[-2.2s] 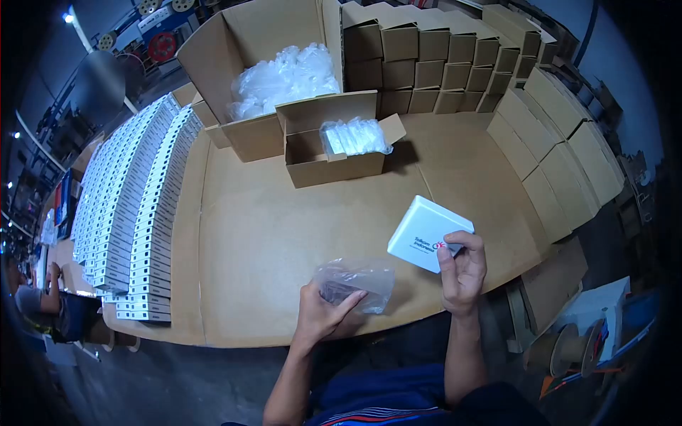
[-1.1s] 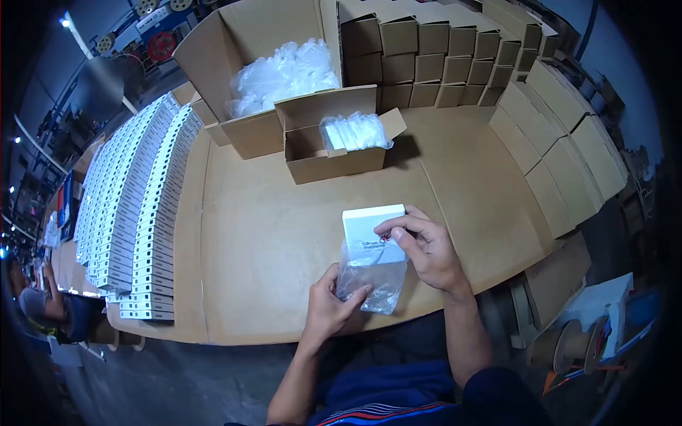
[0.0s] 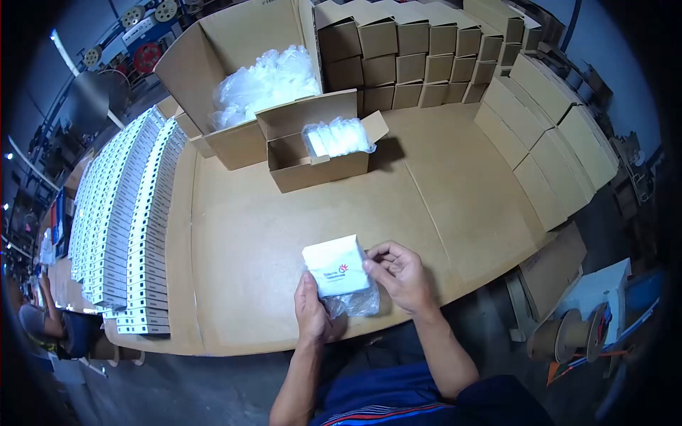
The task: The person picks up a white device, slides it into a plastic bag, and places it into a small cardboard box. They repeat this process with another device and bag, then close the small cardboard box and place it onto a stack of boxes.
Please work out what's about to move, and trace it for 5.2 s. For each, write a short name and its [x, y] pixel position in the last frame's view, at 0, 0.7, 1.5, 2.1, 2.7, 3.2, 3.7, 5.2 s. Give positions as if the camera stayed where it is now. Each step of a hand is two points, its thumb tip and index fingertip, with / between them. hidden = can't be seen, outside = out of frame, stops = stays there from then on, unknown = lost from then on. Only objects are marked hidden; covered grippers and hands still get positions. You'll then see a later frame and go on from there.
white square device: [337, 266] [345, 276] [347, 279] [346, 280] [323, 271] [293, 131] [301, 142] [303, 147]
clear plastic bag: [343, 283] [344, 275] [343, 276] [344, 281] [320, 273] [291, 128] [299, 139] [303, 144]
left hand: [304, 273]/[325, 262] [308, 277]/[310, 245] [316, 268]/[333, 272] [340, 290]/[335, 266] [320, 277]/[317, 263] [281, 209]/[267, 176] [286, 203]/[273, 169] [190, 126]/[186, 113]
right hand: [367, 263]/[366, 255] [354, 280]/[362, 249] [360, 289]/[357, 271] [358, 287]/[358, 270] [349, 278]/[343, 265] [307, 146]/[316, 133] [306, 153]/[309, 145] [186, 140]/[178, 120]

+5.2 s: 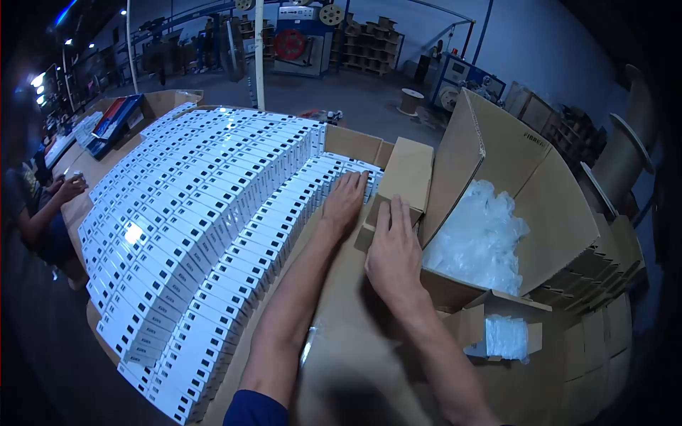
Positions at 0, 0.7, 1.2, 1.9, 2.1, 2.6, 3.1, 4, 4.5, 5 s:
white square device: [357, 178] [349, 222] [547, 264] [555, 239] [560, 257] outside outside outside outside outside
clear plastic bag: hidden hidden [492, 232] [499, 185] [534, 244] [487, 425] outside outside outside outside
left hand: [360, 192]/[364, 173] [337, 254]/[337, 240] [496, 249]/[492, 233] [494, 180]/[489, 177] [533, 232]/[530, 233] outside outside outside outside outside
right hand: [381, 238]/[388, 204] [367, 255]/[385, 206] [540, 273]/[534, 265] [544, 245]/[545, 231] [555, 263]/[542, 247] outside outside outside outside outside

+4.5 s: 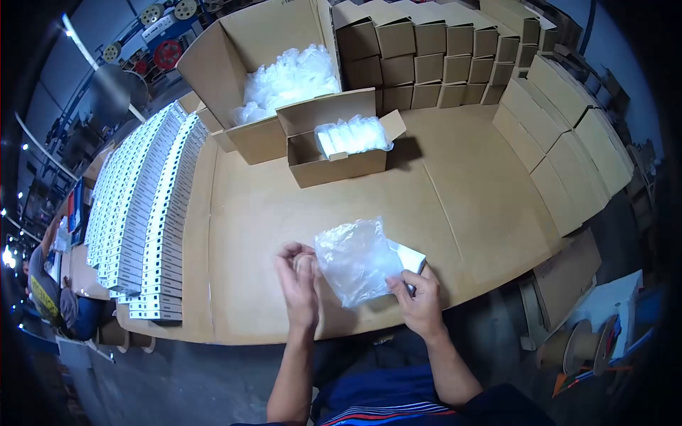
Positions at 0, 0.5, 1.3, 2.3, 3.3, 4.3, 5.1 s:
white square device: [402, 265] [407, 259] [380, 240] [339, 263] [349, 270] [345, 282] [343, 281]
clear plastic bag: [356, 261] [365, 256] [355, 288] [347, 289] [348, 267] [342, 280] [340, 282]
left hand: [304, 256]/[299, 245] [325, 277]/[321, 257] [356, 295]/[338, 281] [317, 279]/[329, 264] [328, 277]/[321, 244] [311, 267]/[323, 271] [343, 289]/[341, 273]
right hand: [386, 280]/[395, 282] [391, 275]/[399, 277] [395, 248]/[402, 215] [363, 254]/[346, 230] [359, 280]/[365, 246] [355, 292]/[349, 272] [356, 290]/[351, 273]

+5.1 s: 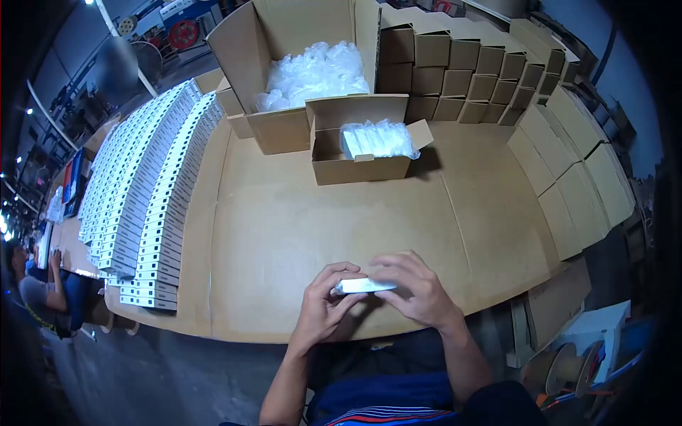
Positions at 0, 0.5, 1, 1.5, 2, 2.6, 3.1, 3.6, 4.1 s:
white square device: [364, 285] [347, 255] [335, 122] [339, 140] stops
clear plastic bag: [361, 286] [345, 257] [334, 120] [338, 138] stops
white square device: hidden hidden hidden hidden hidden hidden [224, 95] [197, 104] [234, 101]
left hand: [361, 294]/[362, 277] [343, 258]/[341, 242] [324, 194]/[314, 155] [321, 198]/[308, 157] [319, 197]/[312, 155] [209, 131]/[207, 122] [229, 100]/[227, 90] [198, 118]/[191, 109] [228, 128]/[219, 113]
right hand: [378, 296]/[376, 279] [369, 255]/[361, 242] [341, 136]/[346, 125] [341, 150]/[347, 148] [336, 162]/[349, 148] [217, 128]/[211, 101] [224, 118]/[218, 94] [223, 121]/[214, 94] [240, 107]/[230, 110]

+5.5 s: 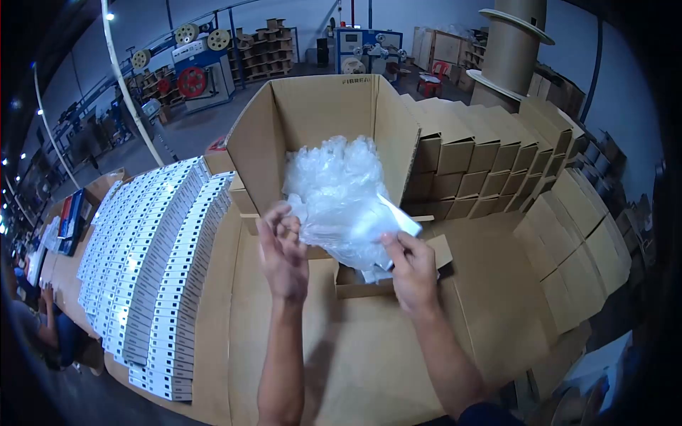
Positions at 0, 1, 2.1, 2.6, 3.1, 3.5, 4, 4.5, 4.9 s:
white square device: [392, 223] [431, 369] [438, 374] [443, 375] [416, 394] [408, 391] [386, 379] [390, 385] [398, 396]
clear plastic bag: [354, 236] [393, 384] [397, 381] [388, 392] [397, 402] [397, 401] [389, 401] [389, 400] [396, 394]
left hand: [257, 222]/[285, 207] [380, 396]/[371, 388] [382, 395]/[375, 399] [400, 403]/[383, 386] [400, 408]/[387, 396] [401, 407]/[388, 389] [361, 392]/[372, 377] [358, 394]/[362, 375] [365, 398]/[368, 371]
right hand: [384, 235]/[375, 246] [412, 389]/[415, 384] [420, 392]/[422, 389] [444, 387]/[434, 379] [434, 391]/[449, 374] [421, 382]/[427, 370] [420, 381]/[415, 369] [419, 384]/[416, 379] [429, 386]/[423, 382]

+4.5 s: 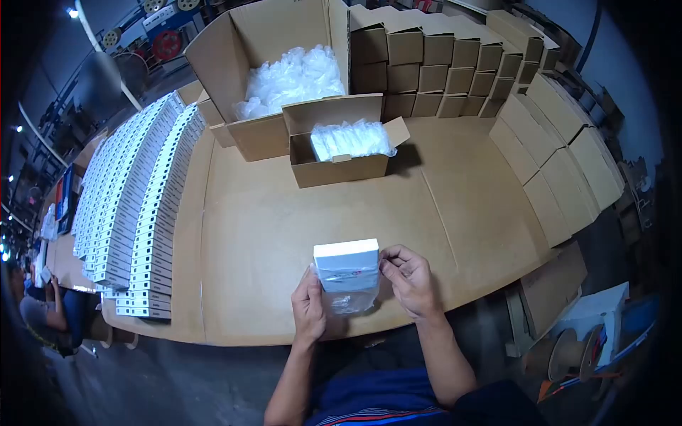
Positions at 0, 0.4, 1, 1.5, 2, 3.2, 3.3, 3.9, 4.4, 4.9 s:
white square device: [347, 266] [354, 275] [354, 279] [349, 274] [352, 276] [305, 196] [308, 160] [296, 136] [299, 145] [254, 138]
clear plastic bag: [348, 285] [352, 273] [353, 278] [348, 270] [349, 280] [302, 194] [306, 157] [294, 132] [298, 142] [254, 136]
left hand: [313, 277]/[320, 259] [316, 275]/[323, 249] [339, 277]/[345, 266] [317, 266]/[334, 269] [308, 269]/[314, 276] [299, 218]/[284, 186] [294, 203]/[284, 174] [300, 193]/[288, 160] [298, 194]/[289, 162] [205, 171]/[198, 154]
right hand: [379, 264]/[376, 259] [388, 262]/[380, 257] [364, 282]/[362, 269] [364, 286]/[362, 271] [365, 284]/[365, 265] [338, 213]/[341, 201] [334, 176]/[342, 167] [307, 151]/[310, 145] [310, 154]/[315, 153] [208, 155]/[203, 137]

